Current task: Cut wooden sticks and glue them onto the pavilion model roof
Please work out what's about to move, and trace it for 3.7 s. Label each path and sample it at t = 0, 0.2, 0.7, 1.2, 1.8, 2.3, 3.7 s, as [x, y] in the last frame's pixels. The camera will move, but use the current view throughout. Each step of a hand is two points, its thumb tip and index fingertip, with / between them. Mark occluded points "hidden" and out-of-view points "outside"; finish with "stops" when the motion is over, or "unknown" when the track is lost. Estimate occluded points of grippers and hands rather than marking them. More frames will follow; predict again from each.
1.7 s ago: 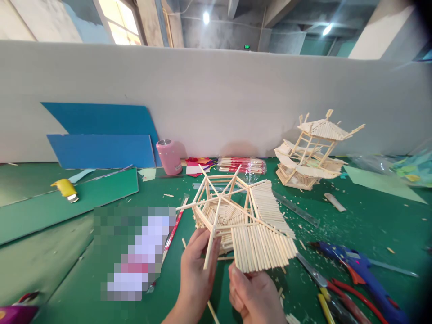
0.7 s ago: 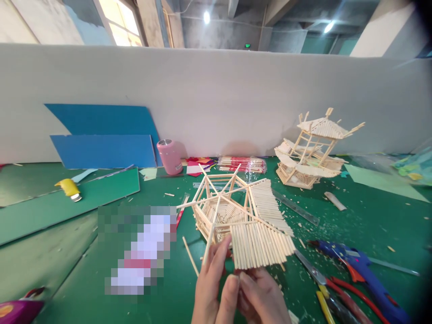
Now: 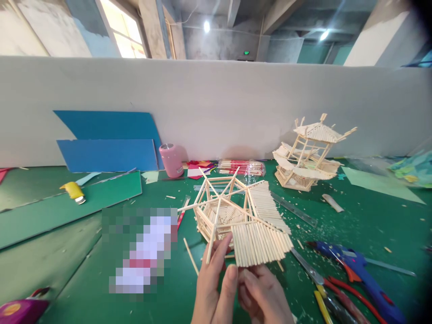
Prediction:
short wooden stick: hidden hidden [218, 265] [218, 265] [218, 265] [218, 265] [223, 258]
left hand: [231, 266]/[231, 236] [232, 263]/[230, 234] [205, 290]/[214, 267] [216, 304]/[224, 272] [242, 275]/[236, 237] [235, 278]/[235, 248] [209, 264]/[213, 270]
right hand: [241, 269]/[232, 268] [250, 268]/[242, 269] [279, 286]/[272, 275] [313, 276]/[310, 256] [292, 233]/[281, 212] [298, 234]/[288, 214] [316, 269]/[309, 253]

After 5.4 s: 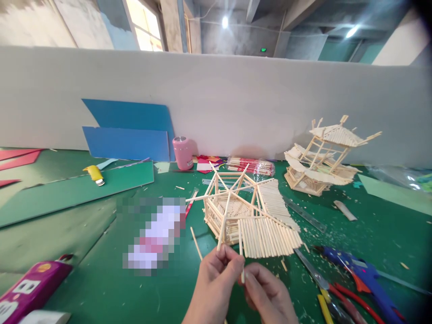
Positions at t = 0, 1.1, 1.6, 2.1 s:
left hand: [246, 255]/[239, 271] [243, 242]/[235, 257] [243, 239]/[238, 254] [244, 243]/[239, 265]

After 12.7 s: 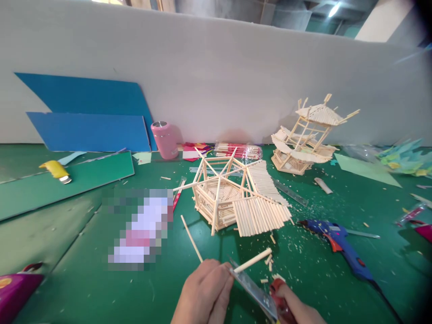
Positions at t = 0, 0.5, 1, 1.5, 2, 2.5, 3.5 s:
short wooden stick: [248, 264] [223, 245] [245, 273] [245, 283] [245, 267] [245, 271] [249, 265]
left hand: [227, 278]/[234, 299] [215, 270]/[223, 273] [229, 286]/[240, 294] [235, 287]/[239, 294] [245, 281]/[246, 267] [248, 277]/[254, 303] [250, 265]/[257, 280]

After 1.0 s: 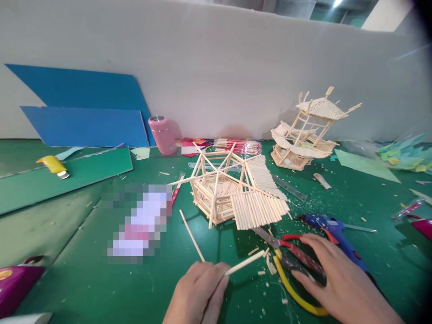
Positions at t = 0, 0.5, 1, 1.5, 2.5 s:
short wooden stick: [242, 265] [242, 275] [242, 260] [242, 263] [246, 258]
left hand: [225, 278]/[236, 285] [232, 278]/[236, 285] [242, 273]/[243, 259] [245, 268]/[250, 293] [247, 258]/[254, 272]
right hand: [298, 266]/[300, 240] [249, 278]/[242, 274] [254, 267]/[244, 253] [267, 267]/[264, 240] [314, 283]/[301, 251]

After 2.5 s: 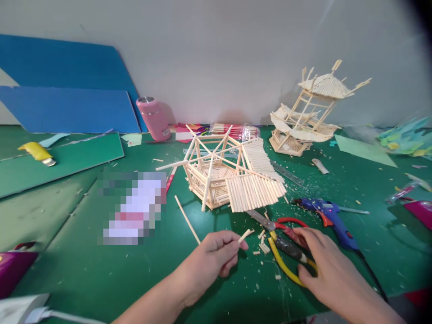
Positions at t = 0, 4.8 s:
short wooden stick: [241, 239] [228, 236]
scissors with red and yellow handles: [282, 238] [299, 264]
left hand: [242, 239]/[248, 252] [229, 233]/[232, 244]
right hand: [305, 260]/[295, 232] [294, 292]/[302, 254]

